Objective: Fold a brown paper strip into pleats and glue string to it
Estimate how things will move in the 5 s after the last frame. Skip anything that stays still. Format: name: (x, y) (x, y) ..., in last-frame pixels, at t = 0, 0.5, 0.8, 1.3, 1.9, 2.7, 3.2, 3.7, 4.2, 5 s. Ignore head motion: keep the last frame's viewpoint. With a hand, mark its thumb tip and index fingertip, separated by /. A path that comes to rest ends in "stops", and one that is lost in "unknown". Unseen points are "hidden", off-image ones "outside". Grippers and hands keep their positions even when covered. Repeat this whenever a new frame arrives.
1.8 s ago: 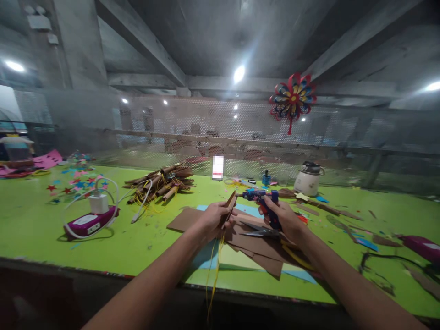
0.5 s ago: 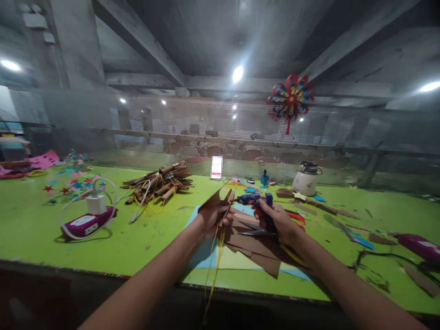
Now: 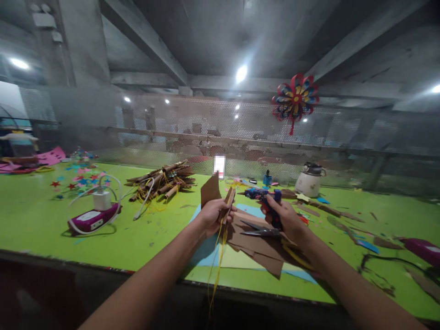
blue hot glue gun: (268, 199) (264, 200) (263, 203) (267, 199) (269, 197) (272, 195) (268, 201) (267, 202) (267, 203) (278, 192)
right hand: (267, 198)/(265, 208) (264, 201)/(264, 214) (263, 202)/(265, 213) (266, 199)/(267, 208) (269, 197)/(267, 207) (270, 194)/(268, 203) (266, 200)/(266, 209) (266, 201)/(266, 211) (266, 202)/(267, 212) (274, 191)/(271, 199)

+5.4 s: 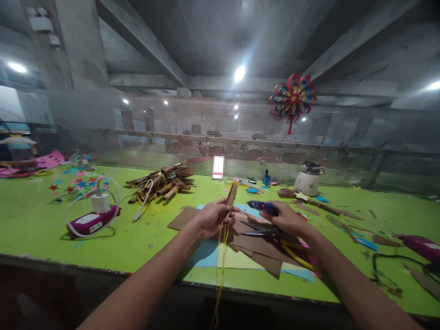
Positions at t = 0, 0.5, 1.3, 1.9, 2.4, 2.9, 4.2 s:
pleated brown paper strip with yellow string: (230, 201) (233, 203) (233, 206) (233, 218) (234, 217) (235, 216) (237, 224)
blue hot glue gun: (265, 208) (255, 223) stops
left hand: (233, 209)/(235, 202) (237, 213)/(239, 205) (236, 215)/(240, 207) (239, 218)/(244, 209) (242, 208)/(242, 215) (244, 209)/(242, 215) (241, 211)/(249, 222)
right hand: (263, 215)/(263, 212) (261, 205)/(257, 206) (253, 201)/(255, 209) (236, 199)/(242, 184) (239, 199)/(241, 191) (241, 198)/(243, 194) (240, 200)/(241, 200)

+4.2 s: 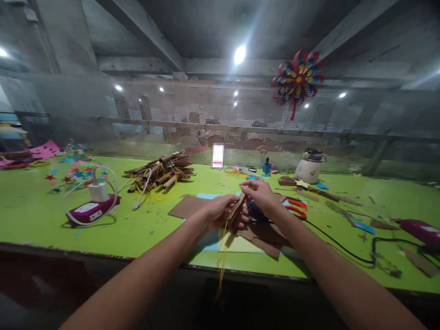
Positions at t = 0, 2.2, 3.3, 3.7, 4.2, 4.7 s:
pleated brown paper strip with yellow string: (236, 211) (220, 194) (225, 203) (225, 205) stops
blue hot glue gun: (255, 210) (260, 211) (257, 195) (257, 196) (257, 199) (258, 200)
left hand: (240, 198)/(248, 209) (219, 184)/(221, 186) (228, 193)/(229, 197) (228, 195)/(229, 198) (229, 197)/(228, 201) (230, 196)/(232, 202)
right hand: (240, 187)/(240, 188) (274, 216)/(263, 209) (260, 198)/(260, 215) (260, 199)/(262, 216) (259, 202)/(264, 219) (259, 205)/(265, 223)

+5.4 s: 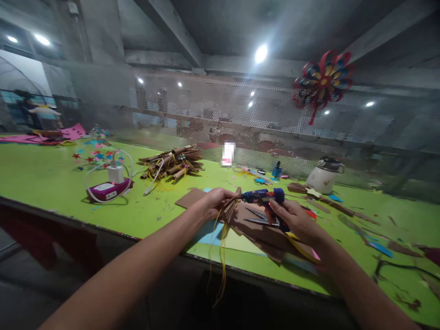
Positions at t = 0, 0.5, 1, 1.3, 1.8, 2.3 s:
right hand: (269, 203)/(272, 221) (267, 205)/(269, 227) (268, 207)/(269, 231) (271, 202)/(270, 223) (267, 211)/(266, 232) (268, 210)/(267, 229)

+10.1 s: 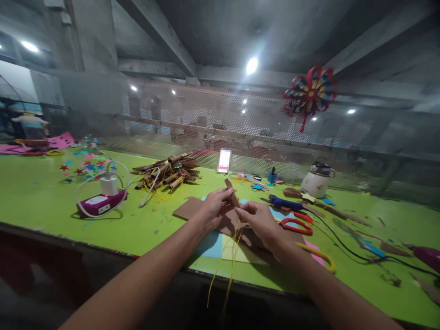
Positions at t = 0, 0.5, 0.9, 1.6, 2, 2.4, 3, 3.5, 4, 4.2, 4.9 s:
pleated brown paper strip with yellow string: (234, 199) (235, 199) (232, 199) (231, 200) (229, 206) (230, 206) (231, 208) (236, 199) (242, 204) (242, 205) (226, 186)
left hand: (235, 190)/(233, 193) (237, 193)/(236, 197) (237, 195)/(234, 198) (231, 187)/(229, 194) (225, 185)/(222, 192) (231, 187)/(227, 193) (233, 192)/(229, 198) (240, 192)/(239, 199) (247, 201)/(251, 203) (245, 203)/(249, 207) (230, 180)/(234, 181)
right hand: (235, 209)/(239, 216) (237, 208)/(240, 216) (235, 209)/(238, 217) (234, 208)/(237, 219) (233, 214)/(236, 223) (232, 213)/(236, 222) (232, 213)/(238, 225) (237, 207)/(240, 217) (255, 195)/(248, 190) (257, 199)/(253, 203) (243, 202)/(242, 214)

